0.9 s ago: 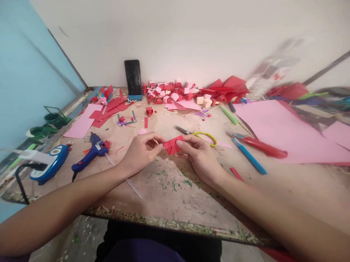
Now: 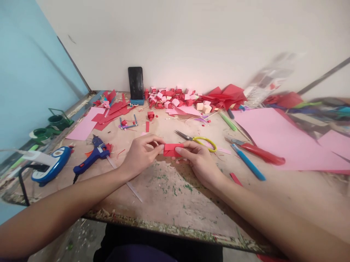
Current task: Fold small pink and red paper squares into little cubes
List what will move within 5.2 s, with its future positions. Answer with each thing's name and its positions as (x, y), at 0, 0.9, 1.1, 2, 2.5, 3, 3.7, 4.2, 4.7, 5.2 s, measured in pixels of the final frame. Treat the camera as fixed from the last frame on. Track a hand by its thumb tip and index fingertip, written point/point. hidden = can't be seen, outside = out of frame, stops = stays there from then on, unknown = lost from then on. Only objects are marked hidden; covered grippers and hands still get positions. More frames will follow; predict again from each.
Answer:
folded red paper square: (172, 150) (170, 152) (171, 154) (170, 160) (170, 163) (171, 159) (170, 152) (168, 151) (171, 158) (177, 152)
left hand: (163, 145)/(165, 146) (167, 145)/(166, 152) (168, 147)/(167, 152) (169, 155)/(168, 162) (170, 156)/(168, 166) (169, 150)/(160, 161) (166, 144)/(170, 147) (165, 140)/(163, 150) (169, 147)/(170, 152) (167, 158)/(173, 158)
right hand: (175, 146)/(176, 149) (173, 148)/(175, 152) (174, 147)/(174, 153) (171, 153)/(170, 158) (171, 154)/(169, 161) (173, 149)/(172, 157) (170, 153)/(170, 152) (169, 154)/(168, 155) (171, 154)/(169, 156) (177, 147)/(176, 154)

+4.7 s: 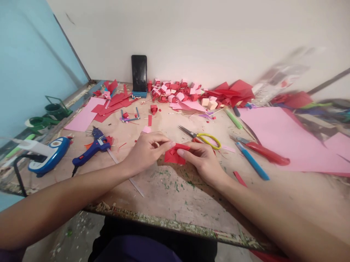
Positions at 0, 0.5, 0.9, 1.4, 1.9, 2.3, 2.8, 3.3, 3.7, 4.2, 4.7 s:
folded red paper square: (176, 154) (182, 148) (183, 149) (180, 141) (177, 135) (178, 135) (176, 138) (175, 141) stops
left hand: (174, 142)/(175, 148) (171, 154)/(178, 154) (177, 157)/(176, 153) (175, 145)/(174, 147) (173, 138)/(169, 140) (173, 140)/(170, 140) (174, 140)/(171, 130) (175, 143)/(177, 141) (176, 146)/(178, 145) (174, 145)/(173, 151) (174, 146)/(172, 151)
right hand: (176, 150)/(173, 151) (182, 142)/(181, 150) (182, 142)/(180, 150) (185, 141)/(179, 131) (179, 147)/(179, 140) (182, 143)/(179, 143) (180, 144)/(179, 144) (180, 144)/(184, 141) (178, 144)/(174, 147) (177, 144)/(174, 149) (177, 145)/(175, 151)

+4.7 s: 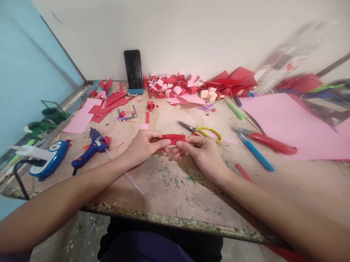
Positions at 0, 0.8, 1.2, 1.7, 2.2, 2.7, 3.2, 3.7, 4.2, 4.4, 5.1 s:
folded red paper square: (174, 139) (175, 138) (177, 140) (175, 141) (175, 144) (176, 142) (174, 142) (174, 141) (175, 147) (174, 142) (177, 143)
left hand: (172, 142)/(171, 147) (172, 143)/(170, 150) (172, 145)/(170, 154) (176, 147)/(174, 153) (174, 148)/(174, 157) (177, 148)/(176, 154) (175, 147)/(174, 155) (176, 147)/(174, 152) (172, 146)/(173, 152) (170, 144)/(170, 151) (170, 146)/(169, 152)
right hand: (174, 141)/(173, 147) (175, 139)/(177, 148) (174, 143)/(173, 150) (173, 144)/(173, 151) (172, 147)/(169, 151) (173, 145)/(174, 155) (174, 144)/(177, 157) (175, 142)/(177, 154) (177, 139)/(176, 145) (180, 135)/(180, 140) (172, 144)/(172, 147)

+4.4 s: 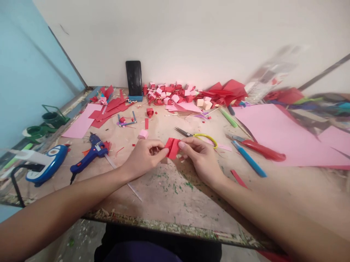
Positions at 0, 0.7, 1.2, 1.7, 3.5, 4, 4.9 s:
left hand: (169, 150)/(169, 157) (169, 152)/(168, 158) (170, 148)/(169, 155) (170, 146)/(169, 152) (182, 152)/(178, 150) (175, 152)/(169, 157) (177, 155)/(176, 155)
right hand: (179, 142)/(179, 146) (171, 150)/(171, 153) (179, 148)/(177, 150) (179, 146)/(180, 154) unknown

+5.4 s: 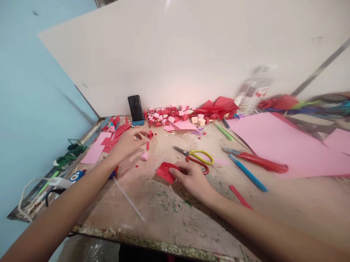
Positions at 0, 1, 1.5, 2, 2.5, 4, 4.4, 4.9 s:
small red paper cube: (150, 135) (153, 135) (149, 137) (148, 141) (154, 151) (159, 173) (159, 176) (162, 180)
blue pen: (248, 173) (248, 173) (248, 173) (248, 173) (248, 173) (248, 173) (244, 159) (243, 170)
clear pen cap with blue tip: (228, 154) (228, 154) (228, 154) (228, 154) (228, 154) (228, 154) (230, 153) (228, 164)
left hand: (148, 139)/(149, 136) (157, 140)/(154, 132) (147, 135)/(151, 133) (153, 147)/(152, 139) (158, 156)/(159, 148) (163, 180)/(162, 169) (166, 184)/(166, 175) (167, 190)/(167, 180)
right hand: (170, 168)/(173, 179) (172, 171)/(175, 181) (171, 170)/(174, 181) (170, 170)/(174, 180) (170, 171)/(171, 181) (226, 153)/(233, 157) (235, 155)/(233, 160) (227, 166)/(230, 169)

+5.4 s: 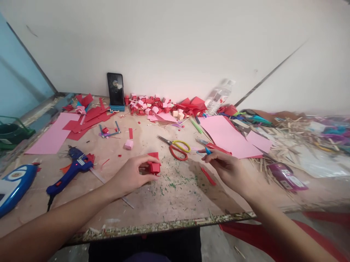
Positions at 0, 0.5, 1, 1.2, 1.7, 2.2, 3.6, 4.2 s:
small red paper cube: (154, 167) (150, 160) stops
blue pen: (208, 151) (178, 151) (176, 164) (174, 166) (172, 165) (172, 164) (174, 162) (174, 162)
left hand: (160, 176)/(160, 164) (151, 165)/(156, 156) (149, 165)/(154, 157) stops
right hand: (208, 157)/(206, 159) (164, 150)/(162, 151) (160, 161)/(158, 156) (160, 161)/(156, 157) (157, 161)/(153, 159) (157, 159)/(152, 159) stops

